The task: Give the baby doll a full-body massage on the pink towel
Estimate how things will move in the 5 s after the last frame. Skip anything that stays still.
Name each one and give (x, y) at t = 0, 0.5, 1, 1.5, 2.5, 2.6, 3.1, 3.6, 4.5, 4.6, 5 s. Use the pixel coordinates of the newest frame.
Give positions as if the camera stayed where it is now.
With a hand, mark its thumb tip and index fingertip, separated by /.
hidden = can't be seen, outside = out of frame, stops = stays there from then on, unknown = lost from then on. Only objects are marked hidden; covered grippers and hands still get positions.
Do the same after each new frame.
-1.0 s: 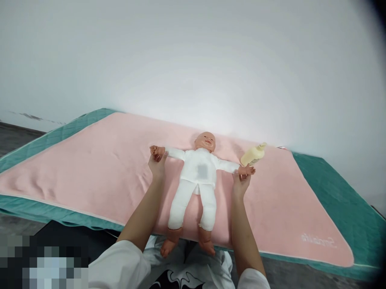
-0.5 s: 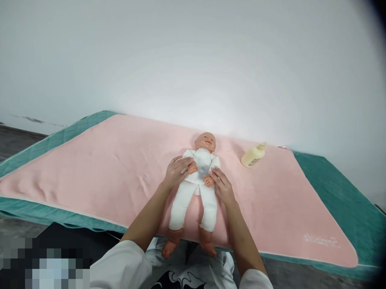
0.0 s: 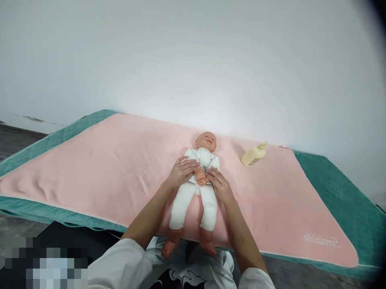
left hand: (194, 170)/(200, 169) (194, 171)/(201, 169) (180, 157)/(174, 151) (166, 154)/(165, 152) (182, 146)/(163, 137) (183, 146)/(165, 136) (190, 147)/(184, 135) (192, 150)/(189, 144) (185, 136)/(179, 132) (183, 141)/(177, 134) (173, 162)/(169, 150)
right hand: (212, 180)/(205, 174) (212, 180)/(205, 174) (225, 171)/(232, 163) (237, 169)/(244, 166) (227, 158)/(241, 151) (226, 157)/(240, 150) (219, 151)/(224, 145) (218, 152)/(222, 148) (230, 150)/(237, 146) (233, 154)/(240, 150) (232, 181)/(241, 173)

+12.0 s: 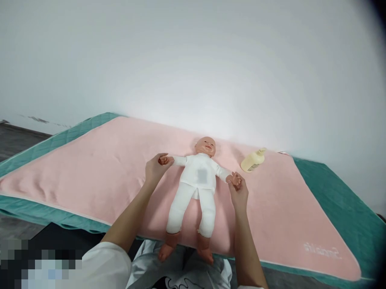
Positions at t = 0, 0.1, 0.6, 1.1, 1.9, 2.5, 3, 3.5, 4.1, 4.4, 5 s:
left hand: (171, 162)/(167, 156) (170, 171)/(167, 163) (172, 182)/(172, 176) (170, 173)/(165, 164) (191, 146)/(182, 134) (193, 151)/(191, 147) (193, 149)/(188, 141) (182, 148)/(174, 137) (173, 177)/(170, 168) (172, 182)/(171, 173) (171, 182)/(170, 172)
right hand: (230, 181)/(236, 173) (228, 188)/(232, 181) (219, 201)/(225, 192) (228, 189)/(231, 183) (220, 156)/(227, 148) (216, 156)/(218, 152) (217, 157)/(221, 152) (228, 163)/(235, 155) (227, 193)/(229, 187) (223, 198)/(226, 189) (224, 198)/(228, 188)

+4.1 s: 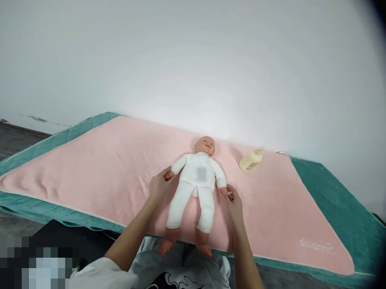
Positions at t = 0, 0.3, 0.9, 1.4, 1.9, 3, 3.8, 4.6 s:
left hand: (173, 176)/(170, 167) (172, 180)/(171, 171) (171, 180)/(170, 170) (166, 177)/(167, 167) (159, 163)/(163, 156) (160, 209)/(170, 199) (162, 234)/(157, 209) (160, 198)/(158, 191)
right hand: (226, 191)/(228, 185) (222, 196)/(225, 187) (223, 196)/(226, 186) (228, 195)/(230, 186) (241, 186)/(241, 177) (236, 189)/(234, 186) (243, 171)/(240, 171) (232, 168)/(236, 162)

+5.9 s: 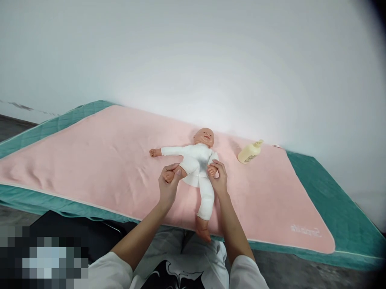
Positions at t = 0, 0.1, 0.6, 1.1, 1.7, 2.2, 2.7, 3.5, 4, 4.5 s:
left hand: (180, 170)/(177, 166) (182, 169)/(179, 165) (173, 175)/(170, 170) (155, 193)/(153, 187) (160, 208)/(156, 197) (158, 211)/(150, 198) (175, 190)/(168, 180) (191, 171)/(187, 162) (191, 171)/(186, 163) (183, 173)/(179, 165)
right hand: (209, 171)/(211, 165) (209, 171)/(210, 165) (222, 163)/(227, 157) unknown

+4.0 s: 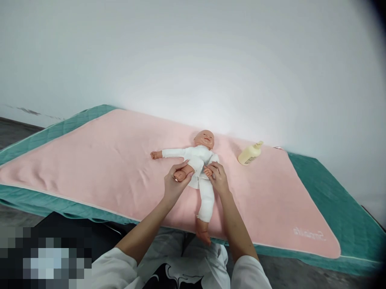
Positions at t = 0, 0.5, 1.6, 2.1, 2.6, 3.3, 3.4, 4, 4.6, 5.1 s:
left hand: (191, 173)/(186, 165) (184, 175)/(179, 167) (161, 215)/(159, 206) (168, 205)/(161, 194) (186, 177)/(180, 169) (192, 171)/(187, 163) (190, 171)/(186, 164) (177, 187)/(172, 178) (164, 215)/(164, 206) (163, 219)/(161, 207)
right hand: (208, 172)/(206, 166) (215, 169)/(217, 162) (237, 166)/(239, 167) (228, 166)/(237, 161) (211, 172)/(211, 165) (211, 173)/(211, 166) (213, 172)/(214, 166) (234, 165)/(242, 162) (234, 167)/(248, 167) (234, 166)/(242, 165)

